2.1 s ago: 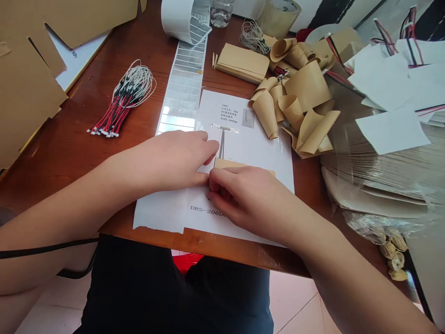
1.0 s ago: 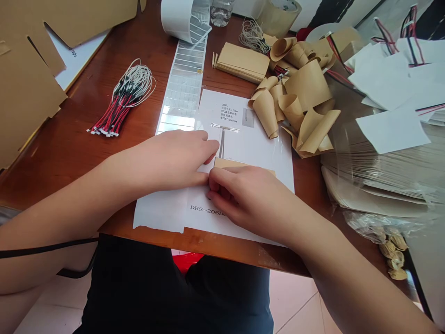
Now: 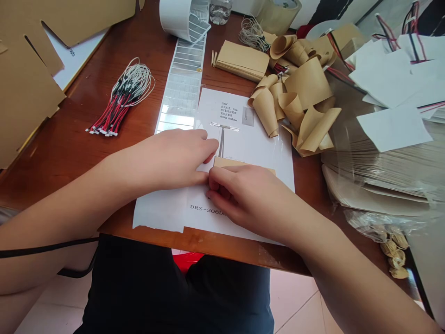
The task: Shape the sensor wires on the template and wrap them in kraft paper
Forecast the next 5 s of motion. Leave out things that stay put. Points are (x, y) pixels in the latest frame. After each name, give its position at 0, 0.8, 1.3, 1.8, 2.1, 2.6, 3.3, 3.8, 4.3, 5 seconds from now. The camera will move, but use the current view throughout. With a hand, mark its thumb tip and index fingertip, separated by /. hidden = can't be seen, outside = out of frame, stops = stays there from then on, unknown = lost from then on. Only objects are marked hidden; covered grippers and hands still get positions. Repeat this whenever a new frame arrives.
flat kraft paper sheet: (242, 168) (242, 169) (242, 169) (242, 169) (242, 169) (242, 169) (242, 169) (242, 170) (242, 169) (234, 185)
right hand: (215, 190)/(222, 197) (216, 190)/(222, 198) (216, 189)/(224, 198) (216, 189)/(224, 198) (216, 190)/(224, 197) (216, 190)/(225, 197) (216, 188)/(224, 197) (215, 187)/(224, 197) (215, 188)/(225, 197) (227, 161)/(236, 171)

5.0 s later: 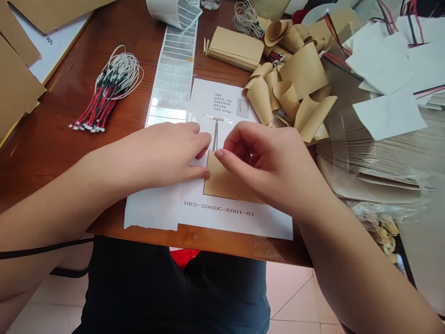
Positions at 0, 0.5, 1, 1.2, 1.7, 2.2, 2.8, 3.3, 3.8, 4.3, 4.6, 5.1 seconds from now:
flat kraft paper sheet: (228, 180) (234, 162) (234, 162) (234, 162) stops
left hand: (207, 170)/(194, 159) (204, 162)/(193, 159) stops
right hand: (220, 155)/(229, 165) (219, 184)/(217, 189) (216, 189)/(216, 191) (214, 188)/(216, 191) (213, 188)/(218, 192) (215, 187)/(217, 191) (214, 186)/(217, 192) (213, 186)/(216, 192) stops

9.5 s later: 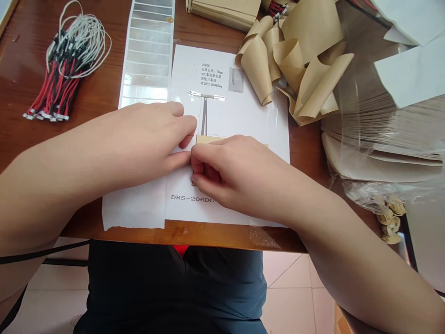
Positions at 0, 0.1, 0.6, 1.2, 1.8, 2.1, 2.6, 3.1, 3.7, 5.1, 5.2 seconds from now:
flat kraft paper sheet: (229, 148) (229, 147) (217, 167) (228, 149) stops
left hand: (185, 146)/(173, 151) (186, 147)/(174, 151) (193, 151)/(177, 147) (188, 153)/(179, 151) stops
right hand: (205, 172)/(205, 179) (205, 173)/(205, 177) (218, 162)/(219, 163) (206, 177)/(208, 183) (206, 179)/(206, 184) (206, 176)/(207, 182) stops

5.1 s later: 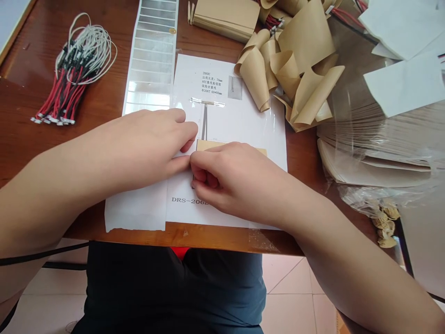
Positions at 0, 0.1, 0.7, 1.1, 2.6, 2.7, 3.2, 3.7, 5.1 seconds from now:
left hand: (190, 155)/(178, 154) (188, 155)/(178, 154) (185, 155)/(177, 153) (186, 170)/(174, 171) (191, 168)/(176, 166) (190, 168)/(176, 166) (189, 168)/(176, 165) (189, 167)/(175, 165) (188, 161)/(177, 163)
right hand: (204, 178)/(208, 186) (204, 178)/(208, 186) (203, 178)/(205, 187) (201, 179)/(204, 188) (202, 178)/(212, 184) (201, 178)/(212, 184) (201, 179)/(212, 185) (204, 179)/(211, 186) (206, 177)/(216, 182)

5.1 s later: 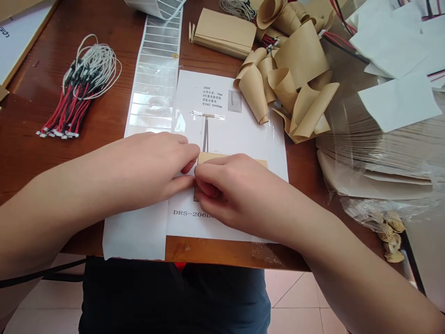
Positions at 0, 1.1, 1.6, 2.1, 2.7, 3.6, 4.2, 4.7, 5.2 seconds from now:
right hand: (208, 190)/(219, 196) (207, 194)/(217, 201) (207, 194)/(216, 199) (207, 195)/(213, 200) (207, 195)/(211, 199) (207, 196)/(207, 202) (210, 195)/(207, 201) (207, 198)/(207, 205) (206, 196)/(210, 207)

